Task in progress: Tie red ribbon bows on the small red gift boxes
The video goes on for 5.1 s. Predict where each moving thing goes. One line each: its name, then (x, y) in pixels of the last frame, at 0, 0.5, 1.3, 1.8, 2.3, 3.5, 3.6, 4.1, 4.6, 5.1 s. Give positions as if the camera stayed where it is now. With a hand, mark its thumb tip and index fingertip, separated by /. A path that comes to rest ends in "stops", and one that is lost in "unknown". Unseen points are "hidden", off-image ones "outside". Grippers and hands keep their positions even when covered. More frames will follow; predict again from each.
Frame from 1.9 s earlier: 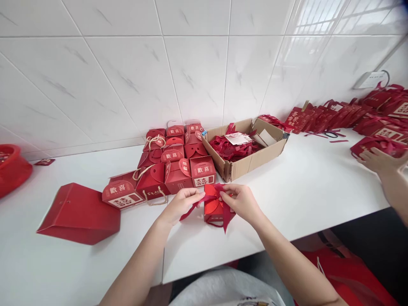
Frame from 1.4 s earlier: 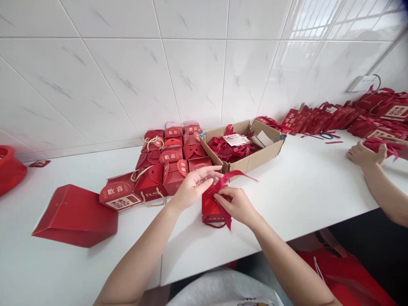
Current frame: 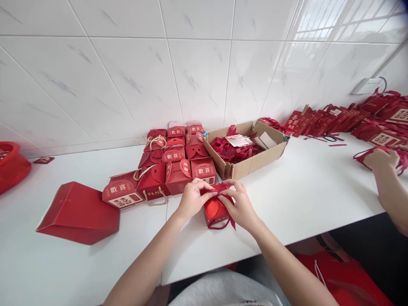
left hand: (216, 192)/(214, 192) (217, 197)/(213, 197) (211, 197)/(212, 198) (211, 197)/(215, 200) (205, 197)/(210, 198) (217, 193)/(208, 197) (218, 194)/(208, 197) (220, 200)/(204, 201) (219, 200)/(207, 203) (215, 197)/(210, 202)
right hand: (221, 195)/(217, 198) (219, 193)/(218, 202) (233, 194)/(230, 191) (219, 191)/(216, 188) (229, 199)/(220, 201) (231, 202)/(219, 202) (229, 201)/(224, 198) (227, 192)/(230, 191) (231, 190)/(231, 187) (233, 196)/(223, 190)

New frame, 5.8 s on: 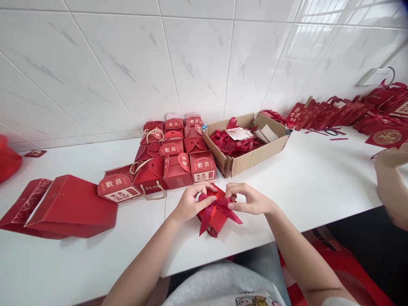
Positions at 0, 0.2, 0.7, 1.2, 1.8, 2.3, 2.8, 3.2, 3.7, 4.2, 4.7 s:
left hand: (215, 197)/(200, 201) (216, 200)/(199, 203) (218, 202)/(198, 204) (216, 201)/(198, 204) (207, 189)/(204, 204) (205, 197)/(204, 207) (202, 200)/(201, 204) (211, 197)/(202, 203) (213, 196)/(201, 203) (211, 195)/(200, 202) (210, 193)/(199, 202)
right hand: (227, 205)/(230, 206) (221, 193)/(233, 201) (219, 193)/(232, 201) (221, 193)/(233, 200) (232, 188)/(229, 197) (231, 189)/(228, 202) (229, 191)/(231, 202) (216, 206)/(225, 209) (217, 204)/(232, 208) (217, 205)/(232, 208) (221, 201)/(234, 206)

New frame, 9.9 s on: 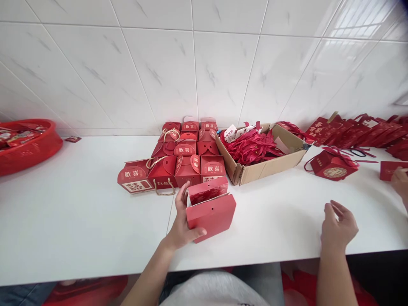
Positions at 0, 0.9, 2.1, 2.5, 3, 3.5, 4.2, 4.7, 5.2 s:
plain red gift box with window: (212, 218) (254, 218) (235, 211) (234, 212) (229, 211) (228, 214) (227, 214) (227, 214) (223, 213)
red floral gift box with gold characters: (207, 190) (209, 191) (153, 196) stops
white printed folded card: (230, 133) (230, 133) (230, 133) (230, 133) (230, 133) (230, 133) (229, 135) (263, 109) (247, 208)
left hand: (206, 230)/(186, 187) (205, 198)/(194, 181) (223, 203)/(228, 190) (222, 206)/(231, 203) (218, 204)/(220, 194) (218, 205)/(220, 199) (218, 205)/(220, 200) (217, 204)/(220, 199) (220, 204)/(219, 196)

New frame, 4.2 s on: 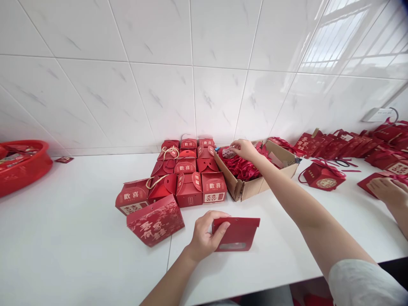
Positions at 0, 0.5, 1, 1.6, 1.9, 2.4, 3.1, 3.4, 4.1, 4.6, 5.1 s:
white printed folded card: (228, 152) (260, 131) (256, 226) (240, 230) (237, 228) (237, 227) (238, 225) stops
cardboard box of ribbons: (256, 170) (256, 170) (256, 170) (256, 170) (256, 170) (256, 170) (256, 170) (256, 170) (256, 166) (265, 167) (260, 167)
right hand: (231, 149)/(229, 148) (273, 127)/(268, 123) (277, 223)/(273, 209) (253, 225)/(251, 219) (242, 222)/(242, 218) (241, 222)/(242, 219) (241, 223)/(243, 221) (246, 224)/(243, 221) (252, 186)/(250, 187) (252, 197)/(250, 195) (248, 188)/(250, 189)

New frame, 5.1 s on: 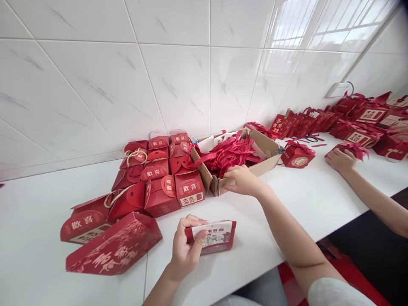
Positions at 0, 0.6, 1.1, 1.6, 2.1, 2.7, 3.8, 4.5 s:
plain red gift box with window: (212, 237) (213, 241) (214, 242) (217, 256) (220, 261) (221, 270) (235, 262) (237, 265)
white printed folded card: (213, 234) (214, 236) (214, 237) (218, 251) (221, 254) (221, 259) (234, 247) (238, 253)
dark red handle strap: hidden hidden (268, 195) (248, 242) (248, 265) (247, 281) (271, 260) (271, 268)
left hand: (203, 230)/(199, 227) (203, 230)/(199, 227) (205, 230)/(199, 223) (209, 247)/(216, 239) (221, 250)/(219, 247) (223, 258)/(218, 249) (242, 254)/(229, 241) (234, 249)/(243, 247)
right hand: (225, 186)/(228, 185) (224, 177)/(228, 176) (286, 180)/(281, 181) (268, 228)/(267, 226) (261, 270)/(255, 255) (225, 280)/(221, 271) (241, 265)/(241, 259) (243, 261)/(242, 260)

